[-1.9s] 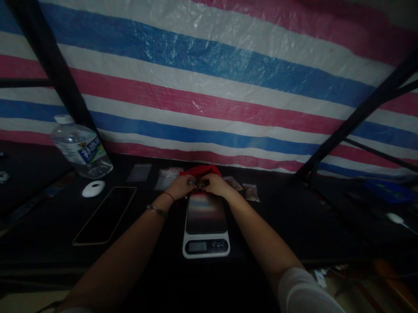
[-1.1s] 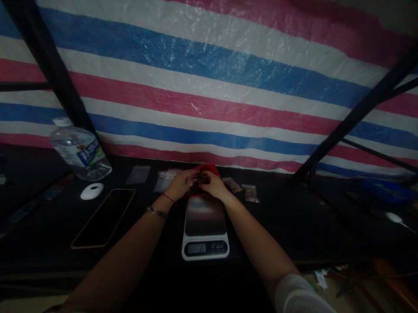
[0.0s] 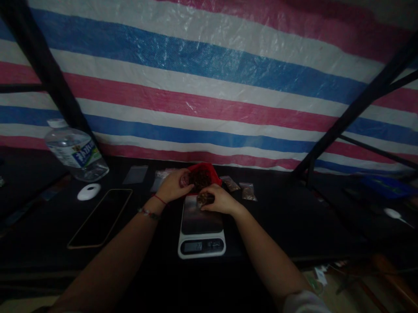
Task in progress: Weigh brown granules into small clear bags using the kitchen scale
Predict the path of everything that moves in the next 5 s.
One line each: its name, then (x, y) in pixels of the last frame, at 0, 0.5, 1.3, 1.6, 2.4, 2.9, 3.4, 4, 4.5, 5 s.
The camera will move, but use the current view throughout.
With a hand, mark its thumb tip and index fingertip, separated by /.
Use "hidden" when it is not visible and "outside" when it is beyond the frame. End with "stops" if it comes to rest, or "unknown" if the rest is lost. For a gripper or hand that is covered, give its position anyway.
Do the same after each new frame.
small clear plastic cup: (203, 199) (201, 200) (202, 200) (201, 201) (201, 201) (201, 201) (201, 201) (207, 183) (204, 186) (202, 182)
small clear zip bag: (185, 179) (188, 188) (192, 194) (189, 184) (188, 181) (188, 181) (185, 178) (194, 187) stops
left hand: (192, 186)/(191, 174) (197, 197)/(198, 184) (200, 202)/(201, 194) (197, 191)/(197, 178) (194, 186)/(194, 171) (196, 185)/(195, 173) (194, 182)/(190, 169) (203, 194)/(200, 186) stops
right hand: (203, 210)/(199, 195) (205, 203)/(203, 195) (208, 192)/(205, 196) (215, 183)/(211, 187) (190, 182)/(189, 185) (193, 177)/(190, 180) (204, 208)/(199, 188) (206, 190)/(204, 176) (203, 192)/(202, 184) (204, 187)/(203, 173)

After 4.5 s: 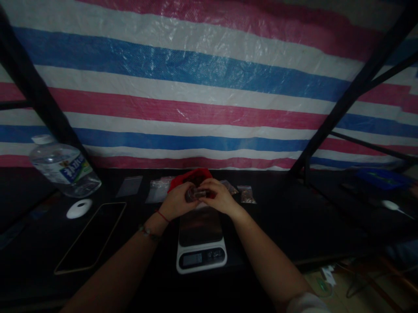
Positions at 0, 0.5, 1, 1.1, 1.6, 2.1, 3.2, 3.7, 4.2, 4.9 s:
small clear plastic cup: (201, 193) (198, 189) (204, 186) (202, 185) (198, 186) (195, 188) (197, 190) (196, 190) (196, 185) (204, 184)
small clear zip bag: (191, 194) (190, 194) (180, 186) (181, 186) (182, 189) (182, 188) (183, 192) (183, 190) (182, 185) (185, 186)
left hand: (199, 201)/(196, 191) (200, 199)/(196, 190) (185, 189)/(183, 185) (184, 190)/(184, 187) (186, 193)/(186, 190) (188, 193)/(186, 190) (189, 198)/(186, 195) (188, 194)/(186, 191) (188, 187)/(188, 183) (189, 190)/(191, 183)
right hand: (199, 199)/(198, 191) (201, 194)/(198, 180) (205, 191)/(202, 181) (205, 190)/(199, 182) (202, 187)/(195, 185) (197, 194)/(188, 188) (200, 194)/(193, 193) (196, 197)/(191, 193) (194, 195)/(190, 186) (202, 192)/(201, 181)

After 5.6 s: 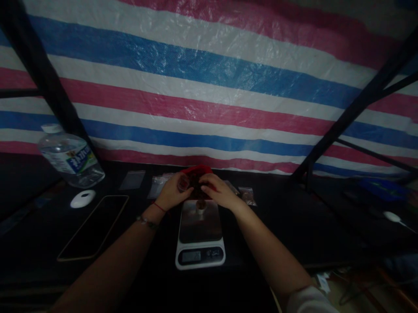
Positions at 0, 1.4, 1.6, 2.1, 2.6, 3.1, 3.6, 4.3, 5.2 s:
small clear plastic cup: (201, 206) (202, 205) (203, 205) (205, 186) (201, 190) (199, 188) (205, 188) (199, 206) (199, 206)
small clear zip bag: (183, 183) (185, 184) (185, 184) (192, 189) (193, 191) (193, 193) (190, 188) (172, 189) (187, 181)
left hand: (192, 188)/(188, 180) (193, 188)/(188, 179) (194, 189)/(189, 179) (198, 196)/(196, 186) (201, 199)/(198, 188) (203, 200)/(200, 190) (199, 194)/(195, 186) (164, 174)/(188, 179) (184, 179)/(182, 170)
right hand: (202, 189)/(198, 184) (206, 214)/(201, 194) (204, 216)/(199, 201) (205, 194)/(205, 181) (202, 196)/(200, 185) (204, 193)/(204, 177) (207, 196)/(203, 182) (200, 189)/(195, 178) (190, 172)/(187, 172)

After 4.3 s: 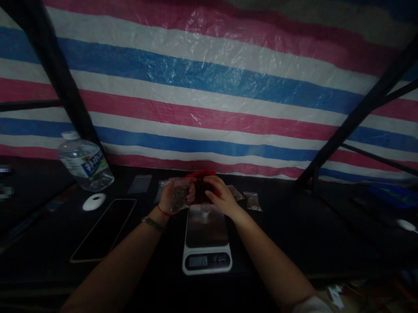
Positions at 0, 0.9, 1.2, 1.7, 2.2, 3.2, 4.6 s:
small clear zip bag: (180, 193) (192, 185) (191, 187) (192, 187) (191, 187) (193, 187) (196, 184)
left hand: (173, 178)/(195, 183) (190, 183)/(188, 175) (190, 182)/(190, 177) (188, 180)/(187, 180) (185, 178)/(184, 179) (188, 178)/(187, 181) (188, 183)/(187, 182)
right hand: (206, 193)/(202, 182) (196, 176)/(194, 176) (194, 180)/(194, 176) (196, 178)/(196, 179) stops

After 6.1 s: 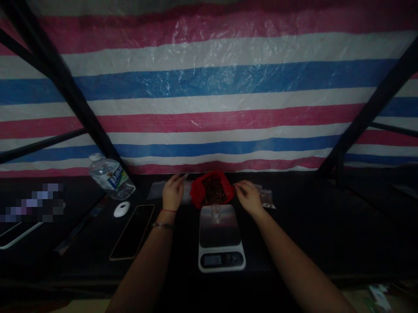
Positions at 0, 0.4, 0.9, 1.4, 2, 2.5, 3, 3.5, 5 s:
small clear plastic cup: (216, 211) (216, 211) (216, 211) (216, 211) (216, 211) (216, 211) (216, 211) (216, 211) (218, 199)
small clear zip bag: (185, 183) (211, 186) (219, 183) (222, 190) (219, 190) (216, 189) (212, 189) (213, 188) (203, 190)
left hand: (182, 184)/(186, 178) (211, 195)/(216, 192) (215, 198)/(217, 192) (215, 202)/(219, 199) (213, 201)/(215, 200) (213, 196)/(211, 200) (206, 191)/(204, 181) (199, 187)/(199, 177) (207, 195)/(206, 185)
right hand: (236, 188)/(232, 187) (216, 191)/(214, 194) (220, 193)/(219, 195) (216, 197)/(216, 199) (214, 201)/(214, 203) (221, 198)/(216, 199) (221, 194)/(214, 190) (219, 194)/(216, 186) (219, 206)/(214, 196)

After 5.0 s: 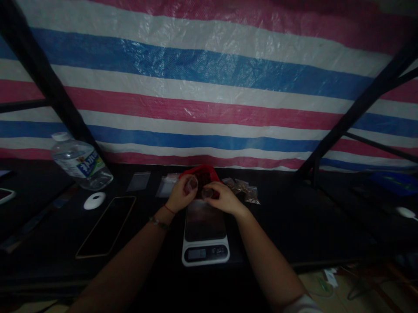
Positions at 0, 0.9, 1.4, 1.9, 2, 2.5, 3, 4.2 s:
small clear plastic cup: (207, 193) hidden hidden hidden hidden hidden (210, 183) (206, 186)
small clear zip bag: (191, 183) (175, 178) (173, 179) (181, 190) (178, 186) (181, 187) (195, 187) (196, 184)
red plastic bag of brown granules: (201, 180) (200, 185) (202, 185) (200, 186) (199, 184) (205, 187) (202, 189) (202, 189)
left hand: (195, 188)/(195, 179) (179, 178)/(178, 177) (177, 180)/(176, 176) (183, 191)/(188, 189) (182, 187)/(187, 185) (188, 188)/(190, 187) (198, 189)/(198, 190) (200, 191)/(200, 188)
right hand: (207, 200)/(203, 190) (219, 180)/(218, 181) (225, 180)/(224, 178) (221, 195)/(216, 196) (220, 191)/(218, 192) (225, 188)/(223, 188) (211, 190)/(208, 181) (205, 191)/(204, 189)

